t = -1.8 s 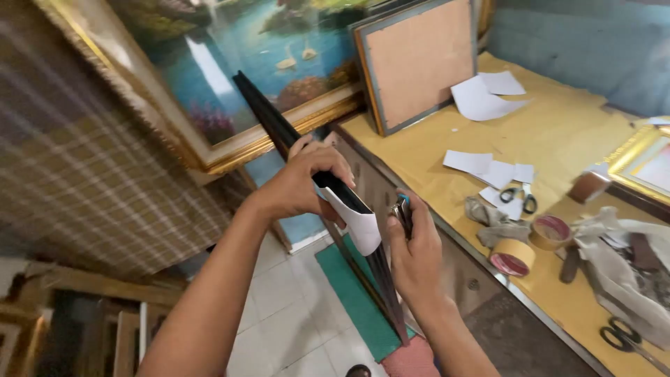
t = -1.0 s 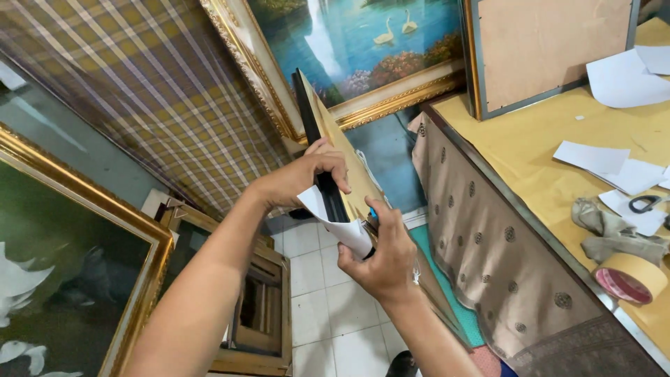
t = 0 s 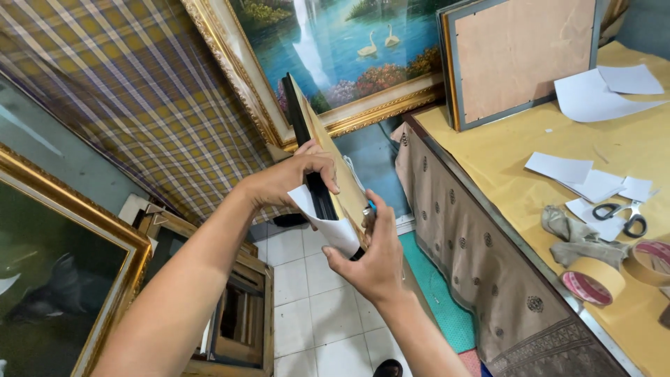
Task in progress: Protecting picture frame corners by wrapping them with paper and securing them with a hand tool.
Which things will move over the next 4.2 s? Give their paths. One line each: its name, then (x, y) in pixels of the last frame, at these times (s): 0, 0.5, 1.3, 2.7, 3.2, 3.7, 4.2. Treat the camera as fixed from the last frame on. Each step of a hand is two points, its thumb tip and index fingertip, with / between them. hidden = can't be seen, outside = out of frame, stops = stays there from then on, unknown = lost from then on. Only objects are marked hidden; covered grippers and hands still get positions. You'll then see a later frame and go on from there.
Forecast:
dark-framed mirror: (343, 194) (341, 188) (345, 195) (349, 196) (355, 190) (371, 191) (376, 175)
metal stapler with blue tip: (370, 216) (358, 218) (365, 218) (376, 215) (386, 212) (453, 197) (516, 174)
white paper piece: (331, 228) (326, 229) (339, 227) (353, 221) (367, 218) (412, 181) (465, 154)
left hand: (325, 221)/(332, 191) (322, 223)/(327, 194) (332, 225)/(344, 188) (343, 226)/(354, 184) (356, 223)/(365, 181) (398, 162)/(401, 147) (466, 123)/(456, 123)
right hand: (325, 249)/(369, 189) (321, 248)/(356, 197) (329, 233)/(363, 197) (347, 234)/(372, 197) (356, 227)/(380, 195) (428, 182)/(429, 175) (507, 151)/(499, 165)

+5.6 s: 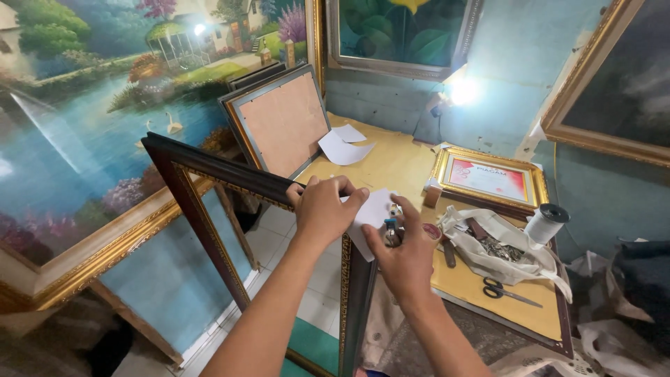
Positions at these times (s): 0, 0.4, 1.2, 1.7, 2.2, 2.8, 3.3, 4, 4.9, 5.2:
dark-framed mirror: (288, 278) (282, 280) (310, 318) (362, 356) (357, 322) (343, 318) (347, 311) (345, 344) (345, 335) (364, 338)
metal stapler with blue tip: (393, 231) (383, 236) (383, 272) (377, 290) (348, 310) (331, 342) (345, 334) (322, 331) (332, 320) (335, 316)
white paper piece: (368, 222) (361, 239) (367, 269) (385, 346) (353, 354) (345, 365) (352, 354) (334, 370) (345, 354) (377, 359)
left hand: (365, 191)/(355, 200) (360, 203)/(347, 211) (384, 305)/(369, 251) (369, 339)/(366, 325) (365, 342)/(357, 340) (330, 339)/(343, 351) (334, 326)/(345, 337) outside/(296, 307) (339, 361)/(336, 307) (362, 370)/(336, 282)
right hand: (366, 227)/(397, 198) (353, 241)/(369, 218) (347, 274)/(369, 254) (376, 288)/(358, 280) (355, 351)/(334, 292) outside/(325, 327) (339, 373)/(335, 317) outside/(294, 313) outside/(300, 322) (364, 360)/(296, 295)

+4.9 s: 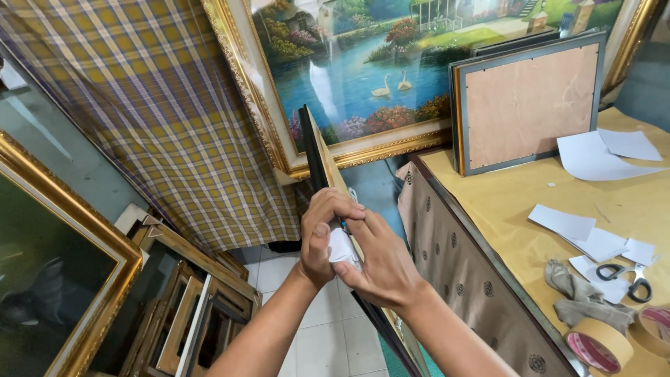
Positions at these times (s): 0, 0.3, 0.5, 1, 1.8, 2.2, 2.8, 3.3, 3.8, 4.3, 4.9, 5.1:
dark-framed mirror: (343, 230) (344, 229) (348, 233) (347, 234) (356, 231) (354, 237) (339, 231) (341, 227) (349, 236) (373, 238) (410, 230) (413, 226)
metal stapler with blue tip: (355, 227) (359, 227) (393, 221) (363, 235) (364, 231) (394, 225) (346, 238) (366, 244) (386, 250) (437, 254) (518, 214) (554, 240)
white paper piece: (341, 248) (343, 251) (345, 258) (353, 257) (358, 245) (339, 252) (333, 254) (336, 249) (335, 253) (393, 244) (513, 203) (541, 202)
left hand: (314, 227)/(361, 219) (311, 231)/(357, 188) (313, 232)/(354, 198) (322, 226)/(382, 216) (338, 210)/(383, 218) (307, 227)/(351, 189) (306, 227)/(369, 222) (318, 220)/(359, 230) (310, 232)/(343, 235) (364, 200)/(389, 220) (458, 131)/(485, 139) (483, 129)/(512, 129)
right hand: (329, 263)/(336, 213) (349, 262)/(349, 198) (390, 223)/(377, 223) (335, 266)/(353, 214) (348, 256)/(358, 218) (390, 231)/(381, 223) (324, 270)/(346, 216) (328, 268)/(340, 219) (345, 264)/(374, 227) (409, 240)/(424, 224) (488, 197)/(529, 182) (530, 203)/(587, 202)

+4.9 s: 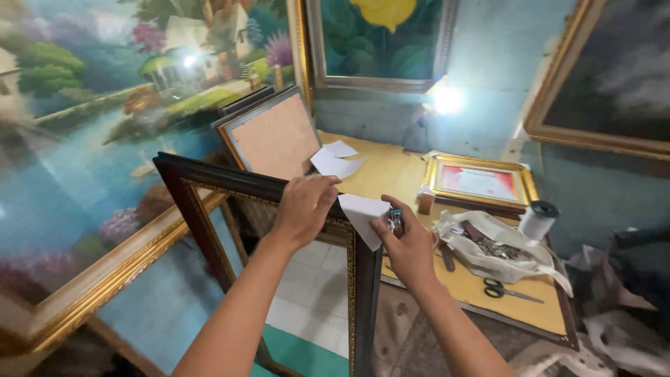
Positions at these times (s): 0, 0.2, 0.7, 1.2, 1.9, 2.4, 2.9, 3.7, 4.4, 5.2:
dark-framed mirror: (293, 288) (292, 283) (297, 266) (316, 231) (316, 231) (316, 231) (316, 231) (281, 239) (332, 265) (425, 313)
metal stapler with blue tip: (396, 222) (425, 226) (448, 263) (437, 212) (404, 213) (412, 194) (459, 122) (372, 235) hidden hidden
white paper piece: (363, 217) (376, 207) (383, 192) (386, 180) (386, 180) (386, 180) (383, 179) (378, 175) (520, 210) outside
white paper piece: (376, 213) (376, 213) (376, 213) (376, 213) (361, 201) (387, 167) (446, 98) (193, 166) (242, 178) (321, 223)
left hand: (336, 184)/(340, 181) (347, 175)/(348, 167) (346, 160)/(352, 167) (447, 243)/(446, 246) (406, 224)/(387, 218) (456, 192)/(445, 180) (416, 131)/(435, 107) (186, 134)/(197, 144) (243, 144)/(256, 154) (327, 188)/(331, 207)
right hand: (373, 221)/(385, 198) (402, 211)/(418, 195) (457, 231)/(446, 242) (425, 193)/(425, 199) (374, 199)/(380, 200) (406, 172)/(397, 171) (456, 110)/(452, 112) (379, 174)/(384, 195) (521, 202)/(527, 240) outside

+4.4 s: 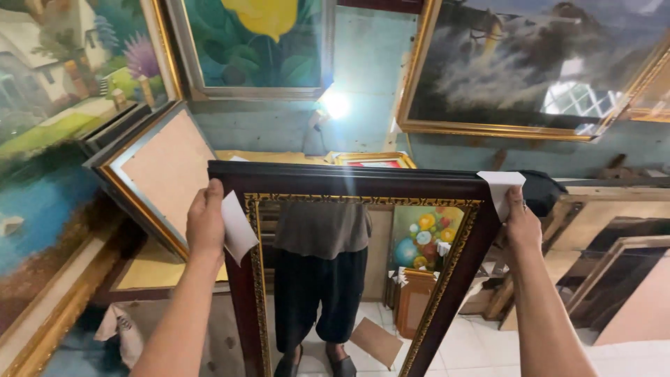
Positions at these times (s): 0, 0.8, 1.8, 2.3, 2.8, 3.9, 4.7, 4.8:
dark-framed mirror: (351, 288) (446, 295) (417, 301) (398, 323) (399, 351) outside outside outside
metal stapler with blue tip: hidden hidden (375, 237) (383, 243) (360, 295) outside (370, 349) (371, 336)
white paper piece: (502, 190) (580, 213) (555, 214) (564, 227) (584, 256) outside (651, 338) (646, 325)
white paper piece: (238, 226) (361, 250) (332, 238) (329, 233) (318, 264) outside (302, 345) (304, 333)
left hand: (216, 184)/(225, 193) (340, 212)/(341, 230) (324, 199)/(326, 225) (352, 253)/(334, 241) (355, 282)/(328, 277) outside (354, 367)/(340, 319) (356, 351)/(339, 306)
right hand: (509, 184)/(498, 211) (594, 210)/(574, 234) (357, 250)/(364, 230) (357, 242)/(371, 219) (359, 273)/(352, 258) outside/(383, 353) (359, 351)/(351, 307) (357, 337)/(353, 300)

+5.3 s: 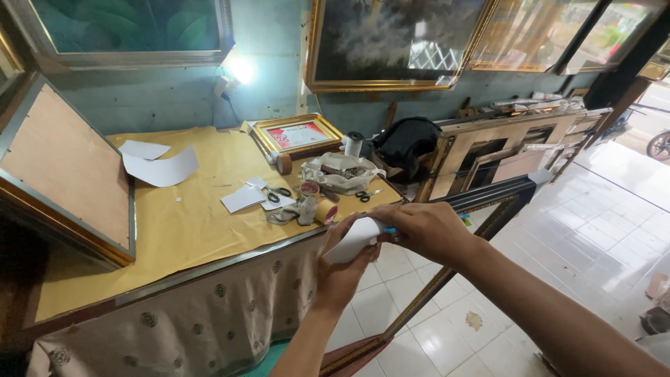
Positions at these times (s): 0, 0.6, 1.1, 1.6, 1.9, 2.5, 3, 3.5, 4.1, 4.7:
dark-framed mirror: (419, 272) (422, 269) (419, 273) (416, 336) (415, 355) (424, 367) (420, 367) (421, 362) stops
metal stapler with blue tip: (392, 232) (401, 219) (448, 211) (464, 313) (469, 322) (482, 341) (494, 358) (474, 353) (478, 354) (482, 354)
white paper piece: (540, 178) (539, 176) (557, 195) (586, 245) (600, 265) (604, 281) stops
white paper piece: (354, 240) (360, 237) (388, 266) (426, 355) outside outside outside outside outside outside
left hand: (377, 248)/(355, 216) (375, 244)/(365, 219) (395, 277)/(383, 249) (427, 362)/(416, 336) outside/(431, 373) outside outside outside stops
right hand: (383, 238)/(373, 213) (392, 233)/(379, 207) (445, 219)/(443, 200) (457, 374)/(449, 299) outside/(454, 337) outside/(469, 373) outside/(495, 359) outside/(463, 339) outside/(468, 371) outside/(471, 342)

